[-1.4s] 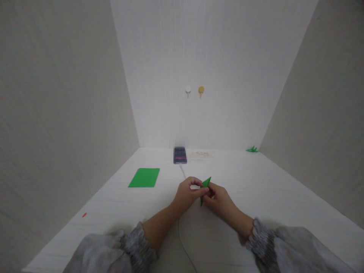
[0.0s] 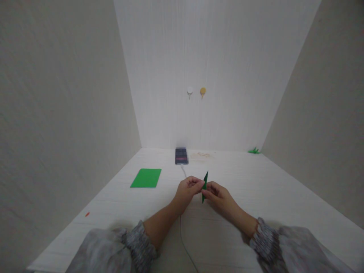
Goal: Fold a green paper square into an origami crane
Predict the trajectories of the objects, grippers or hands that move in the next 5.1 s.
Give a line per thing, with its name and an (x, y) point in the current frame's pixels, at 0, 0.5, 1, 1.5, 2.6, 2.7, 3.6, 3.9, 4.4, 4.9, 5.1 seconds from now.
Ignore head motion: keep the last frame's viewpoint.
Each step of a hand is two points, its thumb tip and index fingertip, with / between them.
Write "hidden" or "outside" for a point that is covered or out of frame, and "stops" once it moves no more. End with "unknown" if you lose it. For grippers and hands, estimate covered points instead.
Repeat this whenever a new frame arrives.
folded green origami paper: (205, 186) (205, 186) (205, 185) (204, 186) (205, 187) (208, 186) (209, 195) (209, 196) (207, 194) stops
left hand: (204, 182)/(203, 184) (203, 182)/(202, 183) (203, 183)/(201, 183) (202, 181)/(200, 183) (204, 189)/(203, 180) (205, 191)/(204, 183) (204, 186)/(206, 190) (205, 189)/(207, 190) (203, 185)/(204, 186) (203, 185)/(204, 185) (205, 190)/(203, 187)

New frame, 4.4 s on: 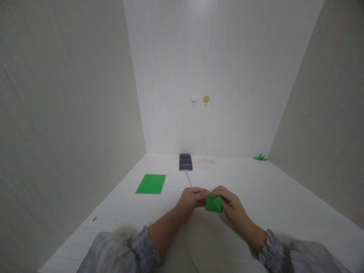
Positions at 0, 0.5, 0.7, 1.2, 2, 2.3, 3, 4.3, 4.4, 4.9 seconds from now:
folded green origami paper: (214, 202) (211, 203) (212, 203) (213, 206) (211, 206) (207, 200) (211, 203) (208, 196) (209, 199) (212, 196)
left hand: (209, 193)/(211, 194) (210, 193)/(210, 193) (212, 198)/(210, 195) (213, 202)/(207, 193) (208, 193)/(207, 196) (203, 189)/(203, 192) (210, 196)/(207, 194) (205, 190)/(197, 185) (207, 191)/(200, 186) (194, 180)/(190, 177)
right hand: (217, 198)/(212, 200) (211, 194)/(210, 198) (212, 195)/(212, 200) (211, 195)/(212, 200) (212, 196)/(212, 200) (215, 193)/(215, 199) (209, 198)/(211, 202) (211, 194)/(209, 199) (210, 197)/(208, 200) (212, 198)/(213, 202)

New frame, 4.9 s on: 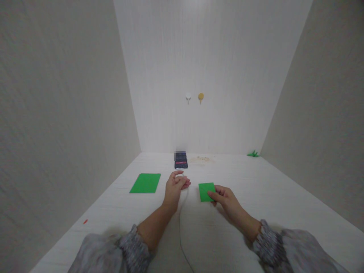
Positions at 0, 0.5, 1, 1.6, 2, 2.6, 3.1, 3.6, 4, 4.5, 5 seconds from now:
folded green origami paper: (207, 192) (207, 193) (206, 191) (205, 191) (205, 193) (204, 193) (206, 195) (205, 197) (205, 199) stops
left hand: (189, 176)/(185, 174) (205, 192)/(201, 188) (204, 192)/(200, 184) (203, 192)/(200, 183) (202, 191)/(199, 187) (202, 189)/(200, 187) (203, 191)/(203, 190) (203, 193)/(202, 190) (205, 195)/(205, 192) (204, 194)/(204, 195) (206, 199)/(204, 194)
right hand: (207, 193)/(208, 198) (209, 189)/(211, 197) (211, 187)/(211, 189) (210, 190)/(208, 187) (209, 191)/(206, 186) (210, 193)/(207, 190) (214, 192)/(211, 190) (213, 194)/(212, 193) (211, 195)/(210, 193) (214, 194)/(216, 192) (215, 194)/(214, 193)

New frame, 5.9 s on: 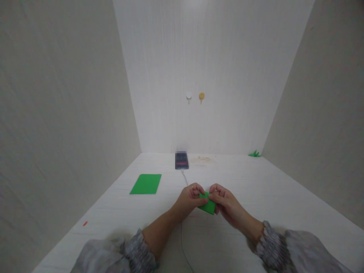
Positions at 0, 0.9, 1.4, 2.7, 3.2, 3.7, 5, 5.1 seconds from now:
left hand: (210, 200)/(204, 194) (206, 194)/(200, 191) (206, 194)/(200, 190) (206, 194)/(202, 192) (206, 196)/(202, 193) (206, 197)/(201, 193) stops
right hand: (209, 194)/(211, 194) (213, 188)/(212, 197) (211, 193)/(210, 195) (211, 191)/(212, 198) (209, 193)/(211, 202) (209, 193)/(211, 203) (208, 196)/(209, 204) (208, 197)/(209, 203)

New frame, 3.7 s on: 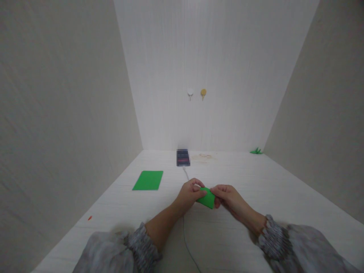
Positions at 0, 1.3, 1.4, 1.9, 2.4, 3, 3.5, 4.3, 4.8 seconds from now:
folded green origami paper: (207, 198) (208, 200) (208, 199) (208, 201) (208, 202) (197, 198) (207, 205) (206, 204) (201, 202)
left hand: (208, 192)/(203, 188) (208, 194)/(204, 187) (208, 195)/(204, 187) (210, 197)/(205, 189) (210, 198)/(204, 187) (199, 195)/(194, 185) (208, 200)/(204, 190) (209, 201)/(205, 189) (203, 199)/(199, 188)
right hand: (211, 188)/(213, 198) (210, 192)/(211, 199) (210, 192)/(211, 198) (209, 194)/(211, 199) (209, 195)/(211, 200) (215, 191)/(215, 194) (209, 196)/(211, 201) (210, 199)/(212, 203) (213, 191)/(214, 198)

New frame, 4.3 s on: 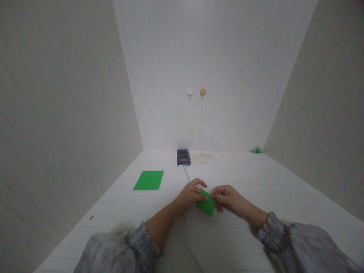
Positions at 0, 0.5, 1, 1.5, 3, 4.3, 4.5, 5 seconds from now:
folded green origami paper: (207, 202) (202, 200) (209, 204) (210, 202) (206, 186) (207, 186) (211, 186) (210, 184)
left hand: (210, 200)/(206, 188) (204, 197)/(200, 187) (207, 200)/(205, 188) (206, 197)/(201, 185) (204, 180)/(201, 181) (208, 184)/(202, 181) (206, 183)/(204, 177) (206, 186)/(202, 180)
right hand: (211, 197)/(213, 201) (214, 189)/(215, 197) (210, 196)/(214, 201) (211, 196)/(215, 200) (211, 188)/(213, 183) (209, 190)/(211, 180) (212, 188)/(213, 176) (210, 191)/(214, 186)

